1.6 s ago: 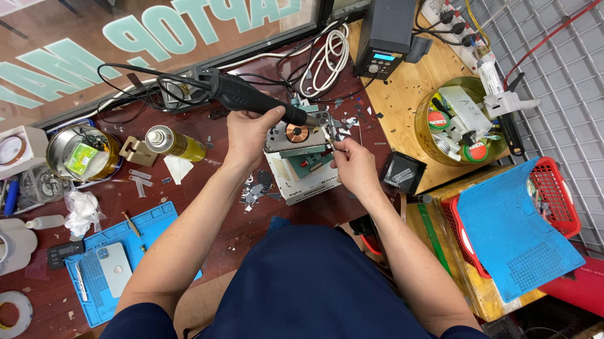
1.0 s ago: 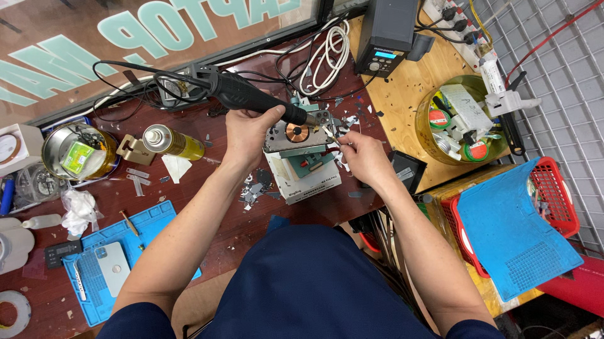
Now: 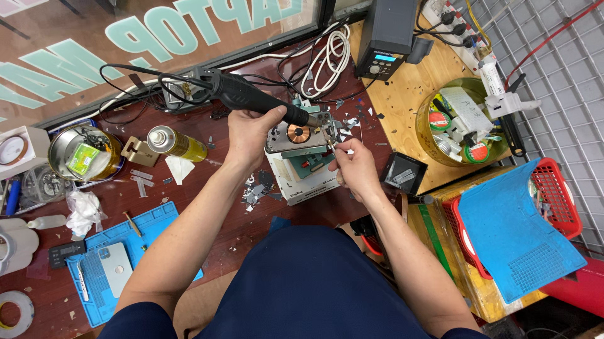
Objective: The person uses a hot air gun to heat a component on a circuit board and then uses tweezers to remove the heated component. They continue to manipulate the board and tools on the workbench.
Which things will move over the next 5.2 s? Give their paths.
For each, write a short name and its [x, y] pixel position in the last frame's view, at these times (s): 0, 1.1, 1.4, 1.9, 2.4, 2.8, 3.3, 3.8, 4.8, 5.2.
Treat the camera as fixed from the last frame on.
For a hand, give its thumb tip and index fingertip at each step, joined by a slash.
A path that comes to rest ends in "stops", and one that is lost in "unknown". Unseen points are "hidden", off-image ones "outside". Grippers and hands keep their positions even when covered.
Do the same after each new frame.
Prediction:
black hot air gun: [257, 101] [255, 100] [263, 102] [268, 97] [269, 99] [274, 89] [252, 101] [256, 102] [256, 100] [261, 100]
thin metal scraping tool: [334, 149] [342, 146] [340, 148] [338, 145] [338, 138] [347, 135] [332, 142] stops
left hand: [282, 110]/[274, 101] [282, 109]/[273, 100] [287, 112]/[280, 103] [294, 107]/[286, 93] [294, 110]/[286, 97] [299, 99]/[290, 88] [278, 112]/[271, 104] [283, 111]/[273, 100] stops
right hand: [336, 151]/[335, 150] [343, 153]/[344, 147] [339, 155]/[340, 150] [339, 154]/[340, 150] [341, 151]/[343, 146] [352, 144]/[352, 139] [336, 153]/[334, 148] stops

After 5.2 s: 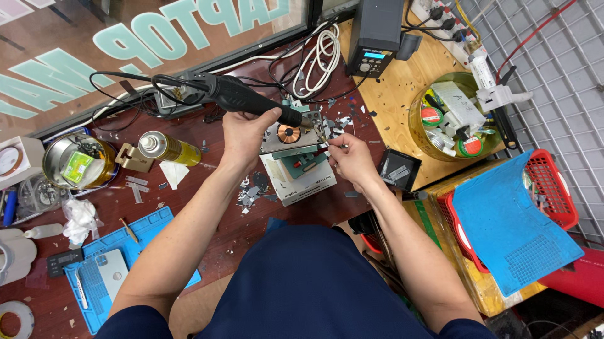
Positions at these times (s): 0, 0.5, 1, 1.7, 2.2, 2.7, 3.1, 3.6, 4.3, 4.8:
black hot air gun: [251, 102] [254, 103] [261, 96] [252, 99] [250, 102] [239, 114] [229, 124] [236, 118] [250, 105] [253, 103]
left hand: [277, 112]/[267, 102] [281, 112]/[272, 101] [287, 108]/[278, 95] [280, 112]/[271, 101] [278, 116]/[269, 105] [266, 124]/[260, 120] [257, 134]/[249, 123] [263, 126]/[252, 112] [278, 115]/[268, 103] [281, 113]/[273, 105]
right hand: [329, 149]/[328, 147] [335, 147]/[337, 145] [337, 145]/[339, 140] [336, 145]/[334, 144] [337, 145]/[334, 145] [340, 140]/[342, 140] [341, 143]/[344, 140] [341, 143]/[345, 144] [337, 141]/[341, 142] [334, 140]/[335, 152]

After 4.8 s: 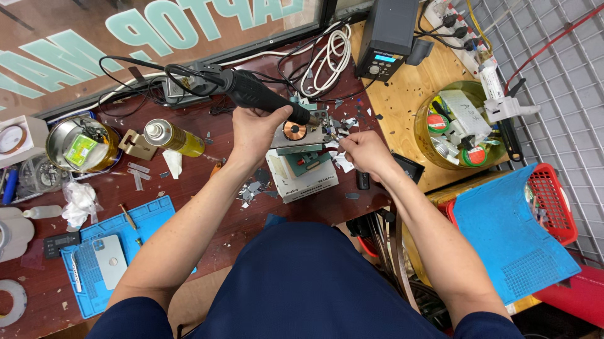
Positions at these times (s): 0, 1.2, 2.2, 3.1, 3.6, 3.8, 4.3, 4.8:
black hot air gun: [261, 98] [258, 95] [255, 94] [232, 125] [225, 122] [223, 125] [215, 131] [241, 117]
thin metal scraping tool: [336, 139] [331, 142] [331, 148] [336, 151] [353, 141] [360, 147] [352, 131] [344, 144]
left hand: [288, 109]/[280, 100] [285, 107]/[277, 97] [283, 106]/[276, 98] [252, 146]/[248, 133] [246, 142]/[242, 129] [242, 142]/[236, 129] [236, 146]/[229, 131] [262, 132]/[256, 120]
right hand: [339, 140]/[339, 152] [331, 145]/[334, 151] [333, 157]/[329, 158] [337, 160]/[338, 144] [350, 149]/[350, 150] [345, 153]/[349, 156] [341, 136]/[340, 142] [347, 154]/[346, 138]

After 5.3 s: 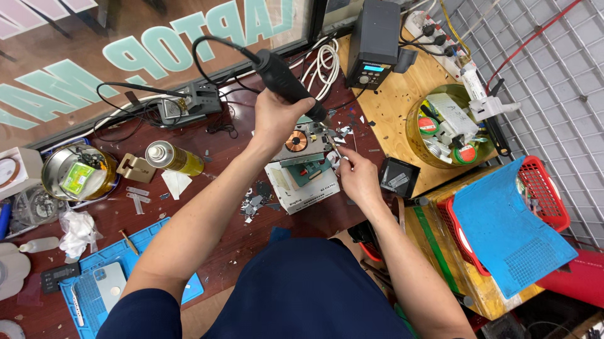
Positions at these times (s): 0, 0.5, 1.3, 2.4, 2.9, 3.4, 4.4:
black hot air gun: [288, 86] [310, 65] [249, 96] [222, 132] [221, 133] [229, 94] [256, 85]
thin metal scraping tool: [335, 149] [338, 143] [341, 144] [345, 130] [360, 141] [317, 150] [321, 150]
left hand: [312, 101]/[302, 94] [324, 95]/[316, 80] [266, 120]/[259, 109] [239, 156]/[233, 145] [238, 155]/[231, 144] [254, 103]/[245, 92] [278, 98]/[273, 94]
right hand: [343, 159]/[339, 147] [347, 156]/[341, 144] [329, 153]/[332, 147] [334, 143]/[338, 139] [353, 146]/[355, 152] [321, 163]/[323, 149] [325, 163]/[326, 153]

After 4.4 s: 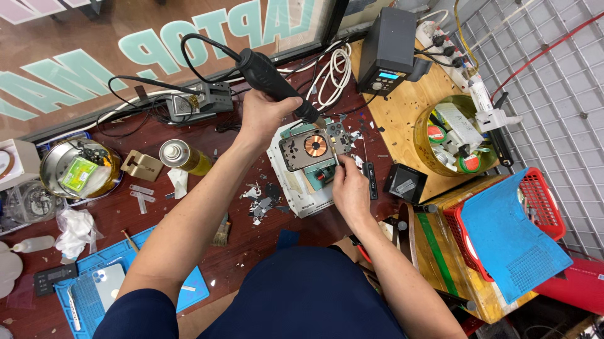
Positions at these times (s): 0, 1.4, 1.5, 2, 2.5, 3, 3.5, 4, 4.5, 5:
black hot air gun: [277, 87] [267, 92] [259, 89] [257, 100] [231, 116] [224, 125] [228, 129] [232, 132] [224, 134] [226, 125]
thin metal scraping tool: [335, 154] [337, 153] [358, 153] [366, 144] [355, 135] [314, 100] [347, 107] [353, 141] [359, 153] [318, 163]
left hand: [299, 101]/[292, 96] [289, 105]/[280, 97] [281, 104]/[271, 95] [273, 120]/[268, 111] [248, 135]/[241, 126] [242, 143]/[238, 133] [246, 148]/[241, 136] [251, 150]/[245, 139] [247, 149]/[237, 139] [251, 131]/[238, 116]
right hand: [338, 167]/[339, 157] [337, 165]/[339, 156] [349, 159]/[350, 166] [355, 149]/[352, 159] [345, 144]/[346, 145] [312, 113]/[314, 107] [339, 114]/[339, 113] [344, 156]/[345, 150] [347, 162]/[355, 164] [327, 171]/[325, 161]

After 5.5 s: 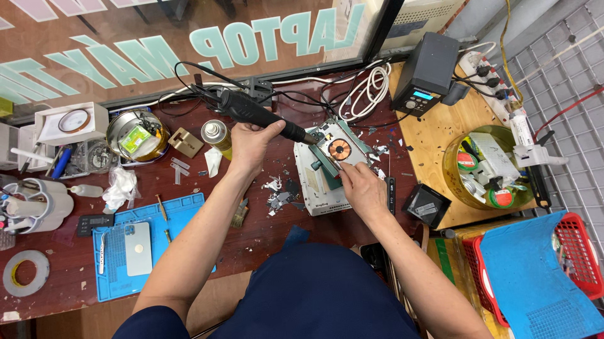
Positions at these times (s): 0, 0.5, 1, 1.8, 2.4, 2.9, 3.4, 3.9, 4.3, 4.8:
black hot air gun: [261, 117] [261, 117] [261, 119] [255, 120] [257, 118] [259, 119] [263, 117] [244, 122] [259, 119] [259, 117]
left hand: [281, 124]/[273, 111] [280, 125]/[272, 112] [281, 127]/[273, 114] [275, 129]/[267, 116] [279, 127]/[271, 113] [281, 127]/[272, 113] [284, 126]/[276, 114] [265, 131]/[257, 118] [281, 126]/[272, 112] [281, 126]/[272, 112]

